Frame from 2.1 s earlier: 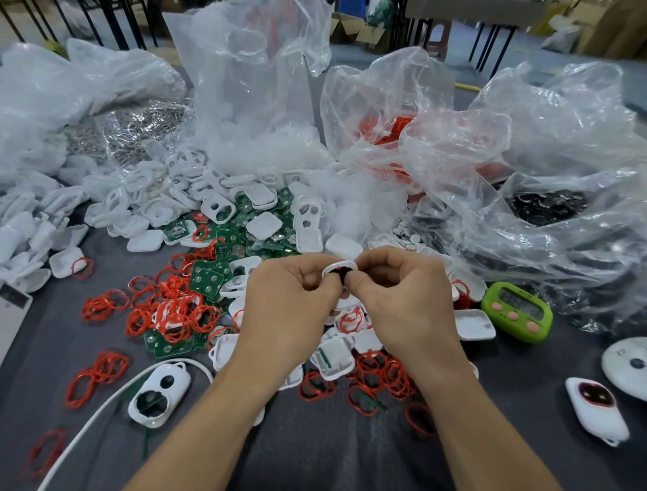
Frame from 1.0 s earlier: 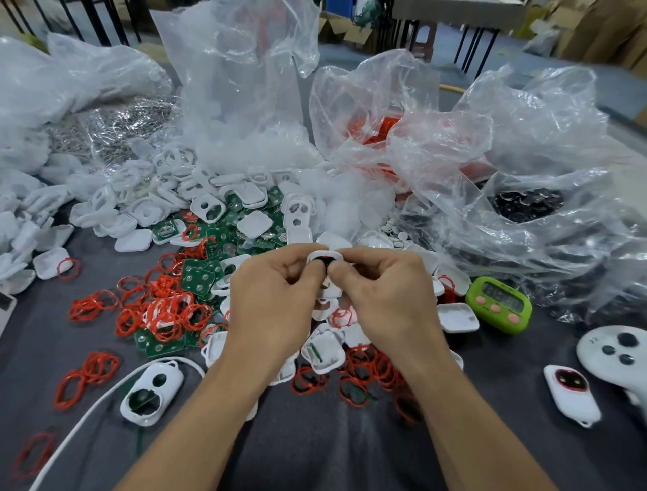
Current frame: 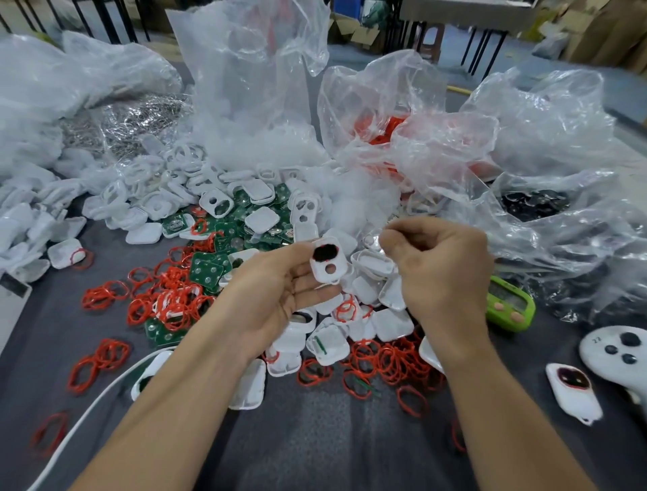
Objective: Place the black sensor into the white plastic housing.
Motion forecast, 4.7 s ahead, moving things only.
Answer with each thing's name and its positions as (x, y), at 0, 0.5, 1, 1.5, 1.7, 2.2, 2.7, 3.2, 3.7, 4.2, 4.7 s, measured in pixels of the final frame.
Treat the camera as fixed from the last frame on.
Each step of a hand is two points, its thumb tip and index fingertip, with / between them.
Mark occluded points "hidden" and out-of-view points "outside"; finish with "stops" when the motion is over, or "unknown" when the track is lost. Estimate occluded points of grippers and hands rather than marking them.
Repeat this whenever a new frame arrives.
white plastic housing: (329, 261) (334, 276) (336, 276) (340, 263) (342, 261) (346, 254) (348, 251) (341, 258) (344, 265) stops
black oval sensor: (326, 252) (333, 266) (336, 266) (341, 256) (342, 253) (344, 246) (347, 243) (341, 252) stops
left hand: (325, 249)/(342, 251) (318, 260)/(339, 255) (325, 262)/(342, 252) (336, 255)/(345, 240) (338, 252)/(343, 236) (336, 249)/(345, 231) (344, 251)/(354, 230) (344, 273)/(354, 245) (339, 273)/(343, 243) (331, 263)/(355, 254) (338, 272)/(355, 255)
right hand: (379, 232)/(381, 233) (354, 262)/(359, 257) (340, 279)/(337, 278) (349, 261)/(348, 271) (349, 256)/(352, 273) (351, 247)/(361, 269) (355, 240)/(357, 274) (347, 256)/(356, 279) (356, 253)/(352, 264) (359, 249)/(356, 260) (357, 253)/(356, 259)

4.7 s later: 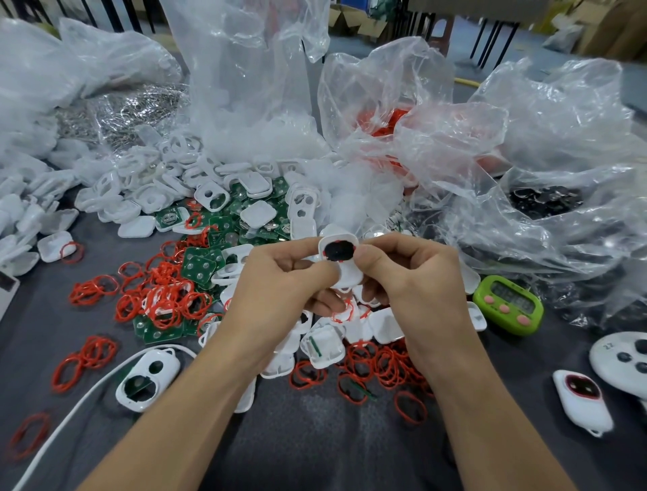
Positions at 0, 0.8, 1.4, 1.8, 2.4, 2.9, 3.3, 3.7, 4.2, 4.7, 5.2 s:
white plastic housing: (342, 260) (335, 266) (332, 261) (311, 241) (315, 246) (333, 261) (324, 249) (326, 250) (325, 253) (328, 259) (330, 266)
black oval sensor: (339, 250) (334, 255) (328, 251) (306, 233) (311, 237) (328, 251) (318, 241) (322, 240) (320, 243) (324, 248) (330, 256)
translucent silicone pad: hidden hidden hidden hidden (371, 232) (363, 242) (341, 239) (357, 241) (377, 256) (368, 258) (364, 265)
left hand: (334, 270)/(353, 253) (319, 241)/(342, 253) (316, 240)/(355, 244) (292, 227)/(329, 222) (296, 228)/(332, 226) (314, 240)/(349, 238) (308, 231)/(339, 225) (306, 236)/(337, 226) (306, 239)/(338, 228) (311, 243)/(343, 237) (319, 246)/(354, 248)
right hand: (355, 250)/(353, 257) (348, 257)/(342, 266) (352, 244)/(342, 260) (386, 198)/(382, 192) (376, 227)/(381, 212) (368, 243)/(369, 235) (371, 247)/(352, 236) (372, 246)/(374, 223) (379, 255)/(372, 248) (382, 245)/(363, 237) (377, 245)/(377, 246)

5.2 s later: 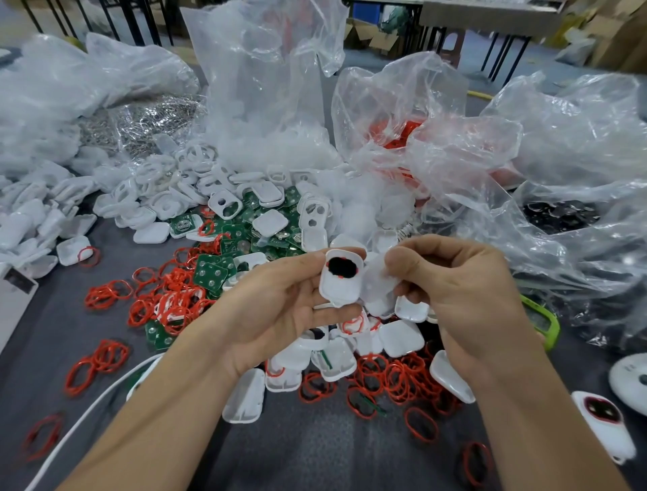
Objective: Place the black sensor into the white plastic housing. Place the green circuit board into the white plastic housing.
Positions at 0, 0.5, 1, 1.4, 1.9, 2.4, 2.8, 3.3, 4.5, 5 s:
white plastic housing: (342, 277) (347, 288) (350, 293) (349, 291) (350, 284) (336, 288) (335, 288) (338, 286) (305, 269) (241, 242)
translucent silicone pad: (377, 277) (358, 288) (351, 291) (349, 290) (350, 282) (337, 288) (335, 288) (338, 284) (305, 267) (241, 240)
left hand: (331, 257)/(366, 259) (341, 264)/(375, 267) (343, 267)/(372, 282) (339, 268)/(372, 278) (337, 261)/(371, 262) (343, 270)/(360, 271) (343, 271)/(359, 271) (332, 259)/(363, 269) (289, 232)/(321, 243) (205, 203)/(251, 217)
right hand: (390, 258)/(390, 259) (363, 264)/(369, 255) (346, 259)/(353, 265) (341, 265)/(349, 266) (388, 248)/(379, 241) (377, 260)/(365, 252) (374, 263)/(363, 252) (373, 260)/(365, 255) (401, 269)/(391, 262) (305, 256)/(289, 241)

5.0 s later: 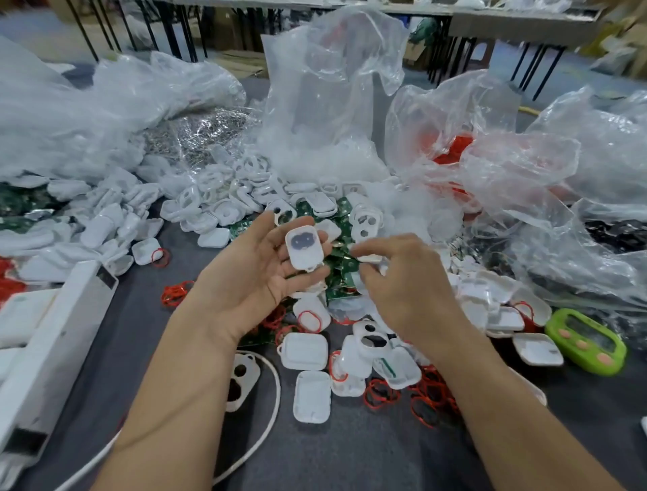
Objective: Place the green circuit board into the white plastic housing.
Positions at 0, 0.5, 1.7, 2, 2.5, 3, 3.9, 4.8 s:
white plastic housing: (304, 249) (289, 242) (375, 281) (371, 279) (369, 278) (368, 278) (384, 301) (372, 319)
translucent silicone pad: (304, 247) (289, 240) (375, 279) (371, 277) (369, 276) (368, 276) (385, 298) (372, 317)
green circuit board: hidden hidden (429, 271) (437, 283) (423, 318) (435, 285) (446, 341) (406, 418)
white plastic back cover: (328, 230) (317, 227) (292, 248) stops
left hand: (275, 212)/(313, 226) (262, 209)/(297, 221) (375, 251)/(389, 257) (365, 247)/(384, 255) (367, 246)/(381, 253) (359, 245)/(380, 253) (375, 263)/(402, 277) (365, 287)/(390, 294)
right hand: (363, 265)/(347, 250) (347, 237)/(335, 247) (425, 291)/(439, 275) (451, 284)/(451, 286) (436, 304)/(437, 314) (450, 296)/(446, 284) (445, 351)/(419, 320) (413, 427)/(385, 408)

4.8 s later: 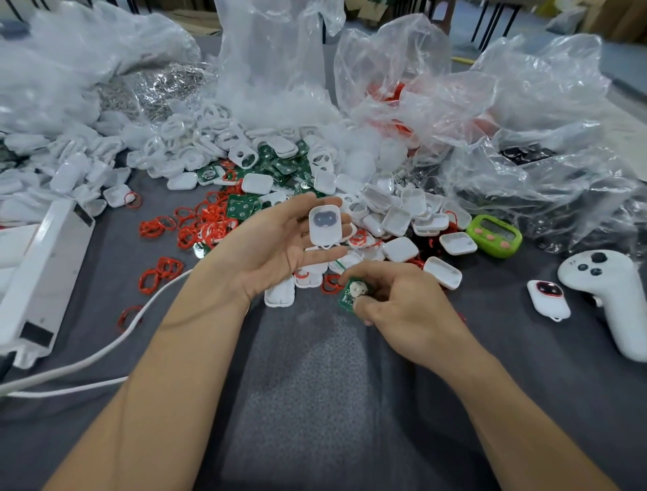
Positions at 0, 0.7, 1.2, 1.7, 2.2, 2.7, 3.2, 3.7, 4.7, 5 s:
white plastic housing: (326, 226) (324, 224) (324, 227) (323, 225) (323, 225) (323, 225) (327, 229) (332, 220) (343, 226) (346, 226)
translucent silicone pad: (326, 224) (324, 222) (324, 225) (323, 223) (322, 223) (323, 223) (327, 227) (332, 218) (341, 225) hidden
green circuit board: (354, 294) (348, 297) (346, 294) (348, 293) (337, 304) (340, 304) (362, 241) (364, 197) (355, 210) (349, 216)
left hand: (317, 197)/(341, 207) (320, 199)/(339, 205) (322, 201)/(341, 206) (320, 200)/(339, 206) (318, 200)/(339, 206) (320, 201)/(339, 207) (326, 201)/(344, 210) (304, 181)/(344, 199) (313, 181)/(360, 203) (315, 180)/(364, 204)
right hand: (360, 302)/(337, 286) (344, 283)/(337, 289) (347, 285)/(338, 287) (348, 292)/(341, 298) (362, 324)/(342, 317) (357, 316)/(340, 319) (363, 242)/(363, 233) (365, 199)/(373, 187) (362, 208)/(367, 201) (357, 211)/(362, 205)

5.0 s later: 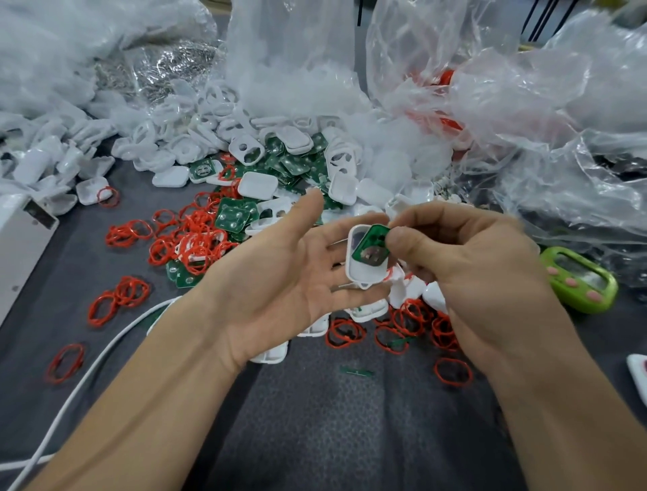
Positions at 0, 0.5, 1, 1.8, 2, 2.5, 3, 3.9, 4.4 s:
green circuit board: (372, 246) (373, 254) (372, 265) (371, 266) (370, 264) (375, 264) (372, 264) (370, 265) (367, 268)
left hand: (327, 190)/(393, 226) (331, 196)/(397, 232) (336, 199)/(400, 240) (339, 202)/(400, 243) stops
right hand: (385, 238)/(393, 233) (384, 237)/(384, 235) (381, 243)/(377, 242) (375, 237)/(377, 243) (376, 237)/(379, 247) (384, 239)/(382, 237) (380, 234)/(381, 245) (379, 234)/(379, 242) (375, 239)/(375, 247)

